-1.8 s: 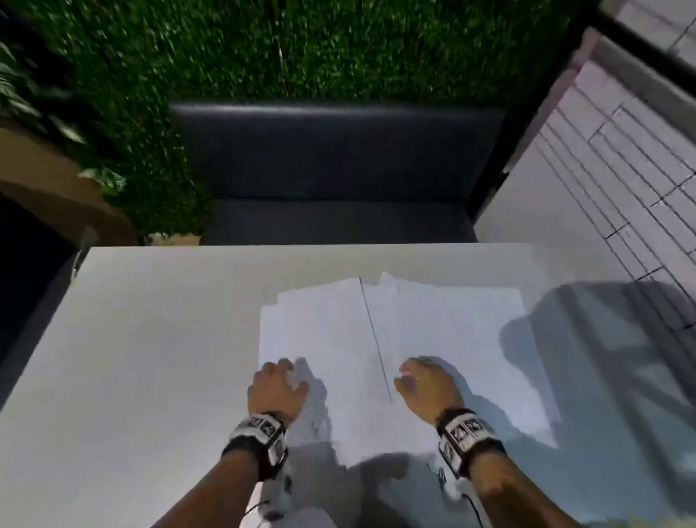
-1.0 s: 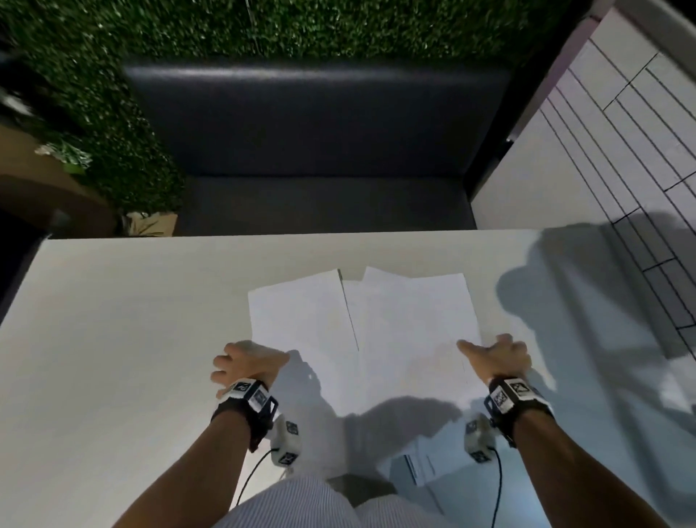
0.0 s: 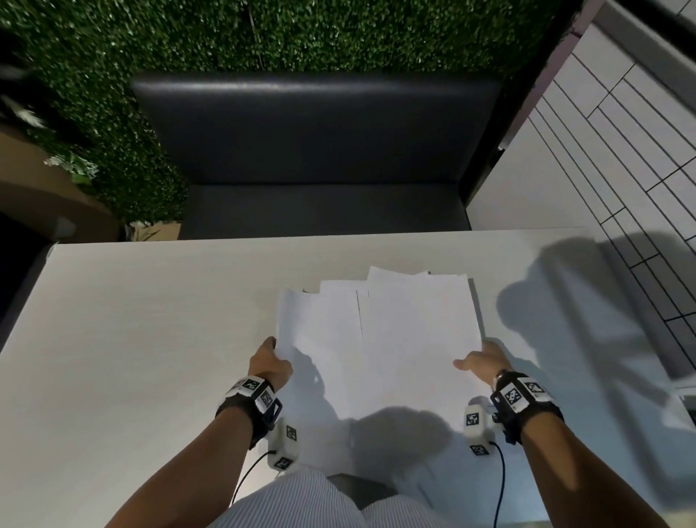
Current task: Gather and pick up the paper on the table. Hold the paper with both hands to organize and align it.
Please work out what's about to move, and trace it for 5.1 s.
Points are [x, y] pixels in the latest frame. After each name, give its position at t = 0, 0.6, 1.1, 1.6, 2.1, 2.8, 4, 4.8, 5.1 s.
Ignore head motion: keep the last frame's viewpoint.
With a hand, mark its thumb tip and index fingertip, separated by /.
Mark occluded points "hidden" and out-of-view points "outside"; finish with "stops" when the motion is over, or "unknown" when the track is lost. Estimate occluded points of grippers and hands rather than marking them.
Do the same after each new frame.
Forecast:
stack of white paper sheets: [378, 365] [417, 320] [353, 349] [357, 354] [358, 353] [350, 332] [366, 247] [357, 272] [359, 276]
left hand: [285, 367]/[286, 352] [275, 363]/[252, 335] [270, 331]/[281, 343] [289, 347]/[293, 353] [304, 356]/[300, 348] [314, 362]/[291, 349] [308, 276]/[300, 255] [313, 286]/[302, 259] [311, 282]/[299, 253]
right hand: [453, 361]/[474, 353] [527, 298]/[533, 296] [416, 333]/[436, 323] [440, 355]/[440, 336] [413, 348]/[417, 327] [392, 355]/[404, 344] [392, 276]/[407, 270] [395, 286]/[411, 270] [409, 286]/[421, 267]

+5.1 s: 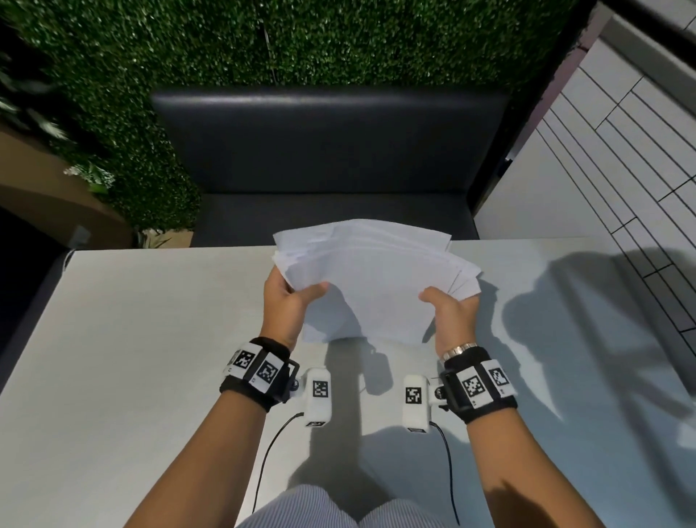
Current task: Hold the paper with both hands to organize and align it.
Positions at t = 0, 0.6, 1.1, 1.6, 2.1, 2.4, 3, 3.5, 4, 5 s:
stack of white paper sheets: [373, 283] [373, 301] [377, 294] [372, 299] [372, 296] [370, 299] [372, 295] [373, 294] [367, 301] [379, 294]
left hand: [326, 289]/[314, 260] [339, 303]/[333, 277] [342, 295]/[336, 271] [345, 278]/[328, 265] [310, 249]/[323, 261] [312, 255]/[320, 270] [284, 242]/[325, 264] [342, 295]/[328, 270] [333, 321]/[329, 292] [329, 303]/[323, 294]
right hand: [422, 293]/[434, 275] [408, 306]/[413, 287] [411, 303]/[418, 287] [402, 283]/[409, 271] [433, 253]/[425, 258] [433, 261]/[423, 263] [479, 252]/[430, 260] [406, 295]/[418, 269] [400, 320]/[402, 302] [417, 291]/[419, 284]

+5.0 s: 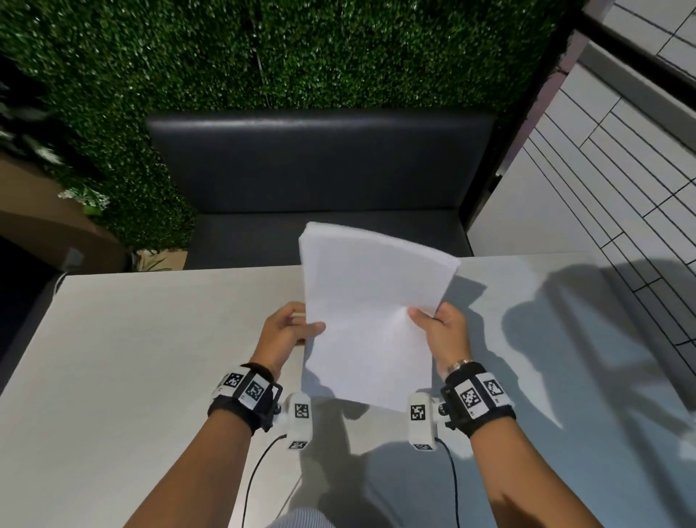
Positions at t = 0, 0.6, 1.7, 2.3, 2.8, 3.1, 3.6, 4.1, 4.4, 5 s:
stack of white paper sheets: [372, 316] [380, 300] [356, 302] [359, 342] [361, 343] [360, 327] [354, 327] [353, 322] [344, 296] [358, 273]
left hand: [323, 326]/[317, 317] [324, 331]/[320, 318] [302, 316]/[293, 306] [303, 351]/[302, 339] [306, 358]/[308, 343] [305, 336]/[299, 321] [306, 341]/[294, 318] [307, 337]/[304, 318] [302, 322]/[295, 308] [320, 297]/[300, 258]
right hand: [411, 312]/[412, 305] [417, 330]/[433, 315] [406, 310]/[411, 302] [408, 342]/[410, 325] [407, 347]/[405, 331] [412, 334]/[422, 333] [404, 337]/[409, 318] [394, 328]/[400, 313] [411, 299]/[430, 303] [384, 285]/[391, 278]

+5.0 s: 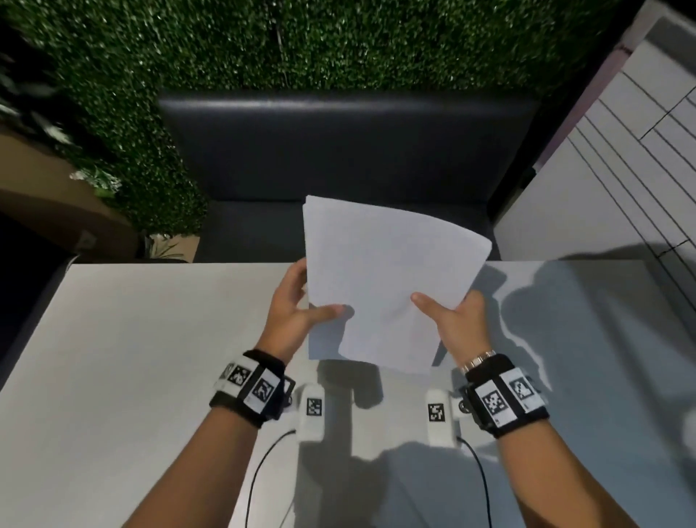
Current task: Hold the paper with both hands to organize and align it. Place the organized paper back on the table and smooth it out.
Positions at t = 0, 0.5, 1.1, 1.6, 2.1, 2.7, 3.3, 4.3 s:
stack of white paper sheets: [386, 283] [382, 315] [378, 344] [367, 379] [317, 314] [320, 300] [316, 282] [362, 306]
left hand: [341, 308]/[319, 261] [343, 327]/[339, 302] [337, 346]/[337, 323] [323, 374]/[329, 355] [289, 342]/[280, 321] [293, 331]/[283, 309] [317, 324]/[296, 319] [333, 322]/[324, 321]
right hand: [416, 297]/[425, 291] [420, 333]/[420, 310] [425, 306]/[428, 297] [444, 283]/[445, 276] [399, 372]/[395, 369] [428, 367]/[425, 366] [360, 387]/[358, 394] [408, 362]/[410, 349]

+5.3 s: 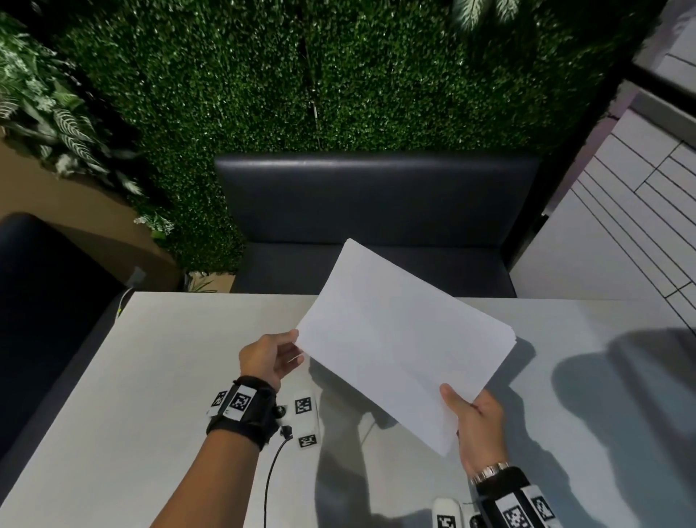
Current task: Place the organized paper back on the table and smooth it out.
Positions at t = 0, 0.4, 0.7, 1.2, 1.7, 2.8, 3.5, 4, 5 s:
stack of white paper sheets: [402, 341] [399, 334] [372, 323] [389, 375] [383, 370] [382, 365] [386, 366] [389, 421] [393, 424]
left hand: [299, 337]/[297, 339] [360, 352]/[361, 348] [337, 339]/[337, 317] [350, 381]/[345, 357] [337, 374]/[331, 346] [344, 378]/[339, 352] [343, 388]/[343, 368] [345, 420]/[339, 398] [380, 513]/[349, 434]
right hand: [442, 389]/[444, 375] [429, 389]/[433, 377] [460, 377]/[494, 350] [435, 374]/[437, 359] [426, 376]/[428, 350] [418, 372]/[422, 355] [417, 391]/[418, 377] [419, 433]/[421, 422] [412, 518]/[436, 436]

